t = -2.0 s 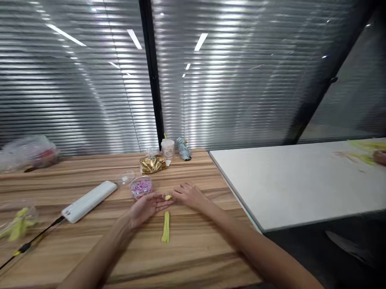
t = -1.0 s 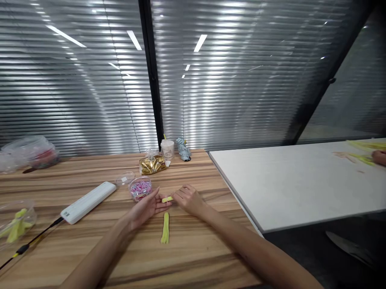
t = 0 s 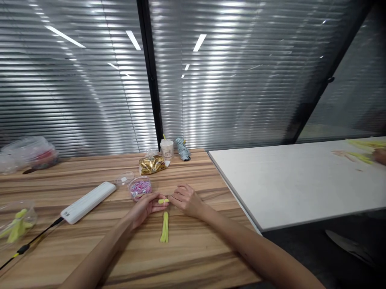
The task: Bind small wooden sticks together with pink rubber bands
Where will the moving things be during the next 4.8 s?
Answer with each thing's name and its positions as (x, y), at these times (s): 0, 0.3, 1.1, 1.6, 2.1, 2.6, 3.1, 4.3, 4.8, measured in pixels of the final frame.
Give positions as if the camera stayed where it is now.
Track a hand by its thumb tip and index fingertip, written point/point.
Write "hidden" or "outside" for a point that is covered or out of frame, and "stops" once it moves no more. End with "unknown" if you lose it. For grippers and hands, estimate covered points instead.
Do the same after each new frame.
yellow strip bundle: (164, 201) (165, 194) (168, 193) (169, 192) (169, 191) (171, 191) (172, 190) (174, 192) (175, 192)
left hand: (162, 194)/(164, 197) (158, 192)/(161, 189) (166, 198)/(167, 190) (165, 196)/(165, 190) (165, 196)/(164, 192) (167, 197)/(165, 194) (166, 198)/(164, 195) (168, 200)/(167, 198) (169, 202)/(168, 199)
right hand: (173, 200)/(169, 200) (173, 197)/(171, 198) (175, 193)/(171, 192) (172, 195)/(171, 181) (177, 187)/(175, 187) (177, 184)/(175, 184) (177, 183)/(175, 186) (178, 183)/(181, 182) (179, 183)/(182, 182)

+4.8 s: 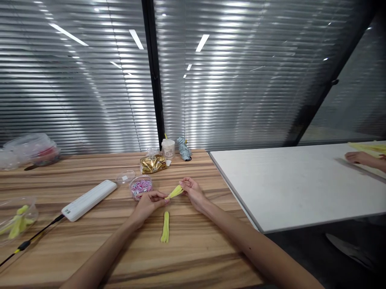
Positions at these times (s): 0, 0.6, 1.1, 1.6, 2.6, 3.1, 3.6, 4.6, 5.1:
yellow strip bundle: (176, 192) (175, 193) (174, 192) (173, 190) (158, 180) hidden hidden outside outside
yellow strip bundle: (165, 227) (165, 227) (165, 227) (165, 227) (165, 227) (165, 227) (165, 227) (164, 212) (162, 217)
pile of small wooden sticks: (295, 174) (295, 174) (295, 174) (295, 174) (295, 174) (295, 174) (295, 174) (278, 168) (241, 173)
left hand: (169, 202)/(168, 199) (170, 202)/(169, 199) (167, 198)/(166, 196) (166, 195)/(164, 192) (150, 185)/(146, 180) unknown
right hand: (180, 183)/(183, 182) (179, 184)/(182, 183) (179, 182)/(180, 183) (182, 179)/(180, 183) (182, 179)/(178, 184) (174, 186)/(172, 190) (187, 178)/(184, 179) (276, 173)/(277, 170) (248, 177)/(243, 176)

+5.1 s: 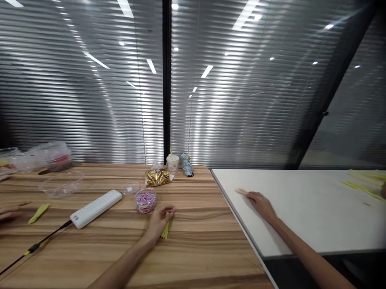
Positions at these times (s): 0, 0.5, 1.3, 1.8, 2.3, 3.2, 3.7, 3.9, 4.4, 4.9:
yellow strip bundle: (165, 230) (161, 228) (166, 212) (169, 203) (169, 199) (168, 201) (168, 204) (170, 212) (177, 200) (179, 198)
pile of small wooden sticks: (243, 193) (175, 201) (182, 198) stops
pink rubber band: hidden hidden hidden hidden hidden hidden hidden hidden (164, 196) (171, 202)
left hand: (176, 213)/(174, 208) (169, 215)/(172, 211) (165, 206)/(166, 202) (151, 190)/(150, 198) (152, 189)/(149, 199) (149, 194)/(151, 198) (146, 192)/(146, 192) (145, 192)/(145, 189) (164, 197)/(164, 196) (173, 203)/(172, 201)
right hand: (250, 198)/(245, 197) (185, 206)/(180, 207) (167, 215)/(163, 211) (175, 207)/(170, 205) (174, 202)/(171, 202) (172, 205)/(168, 203) (174, 208)/(169, 205) (175, 214)/(168, 210) (179, 205)/(176, 207) (177, 206)/(174, 200)

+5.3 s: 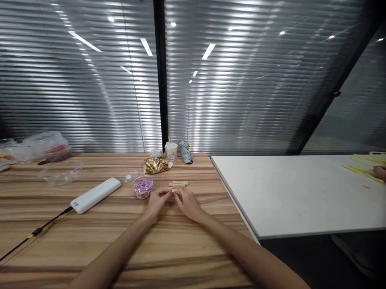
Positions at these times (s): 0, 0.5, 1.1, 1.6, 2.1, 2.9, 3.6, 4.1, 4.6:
left hand: (175, 192)/(175, 190) (176, 191)/(177, 193) (176, 197)/(180, 196) (174, 195)/(176, 192) (174, 196)/(172, 201) (179, 196)/(181, 198) (172, 193)/(170, 195) (168, 188)/(172, 192) (174, 192)/(175, 193)
right hand: (176, 194)/(170, 190) (179, 190)/(176, 192) (177, 192)/(173, 193) (177, 196)/(167, 188) (177, 196)/(167, 192) (181, 188)/(177, 186) (180, 192)/(174, 191) (178, 197)/(174, 195) (178, 195)/(178, 198)

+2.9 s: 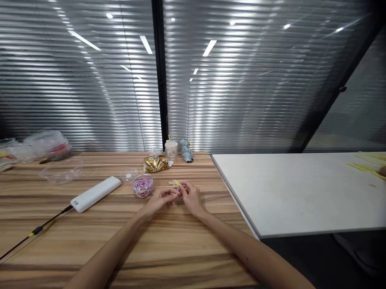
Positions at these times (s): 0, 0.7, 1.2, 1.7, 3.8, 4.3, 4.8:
yellow strip bundle: (176, 185) (172, 189) (172, 193) (173, 192) hidden outside outside
small stack of wooden sticks: hidden hidden hidden hidden (172, 189) (171, 193) (168, 197)
left hand: (179, 195)/(181, 197) (171, 192)/(170, 194) (167, 186)/(172, 190) (173, 190)/(175, 192) unknown
right hand: (181, 186)/(177, 184) (179, 191)/(174, 190) (177, 195)/(174, 194) (178, 193)/(178, 196) (179, 190)/(175, 187) (176, 191)/(174, 192) (175, 196)/(168, 196)

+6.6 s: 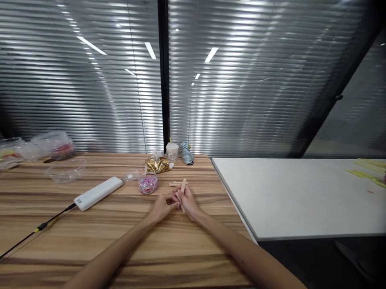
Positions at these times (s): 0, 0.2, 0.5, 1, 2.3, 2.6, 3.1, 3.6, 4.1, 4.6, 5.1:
small stack of wooden sticks: (183, 193) (183, 190) (184, 188) (175, 195) (172, 194) (172, 195) (174, 194) (171, 195) (174, 205) (181, 199) (180, 195)
pink rubber band: (179, 206) (178, 204) (175, 201) (171, 197) hidden (169, 193) (169, 193) (168, 193) (164, 195) (170, 201) (173, 191)
left hand: (181, 203)/(181, 206) (180, 202)/(179, 204) (175, 195)/(174, 197) (175, 194)/(172, 196) (171, 191)/(170, 191) (172, 192)/(171, 191) (170, 190)/(170, 188) (171, 192)/(170, 190) (164, 187)/(161, 180) (167, 190)/(156, 198) (170, 188)/(173, 182)
right hand: (178, 188)/(179, 188) (177, 188)/(177, 187) (179, 186)/(177, 185) (174, 189)/(169, 195) (172, 194)/(167, 193) (171, 194)/(169, 200) (173, 193)/(169, 195) (171, 195)/(169, 203) (171, 202)/(171, 212) (178, 198)/(176, 201) (179, 192)/(175, 193)

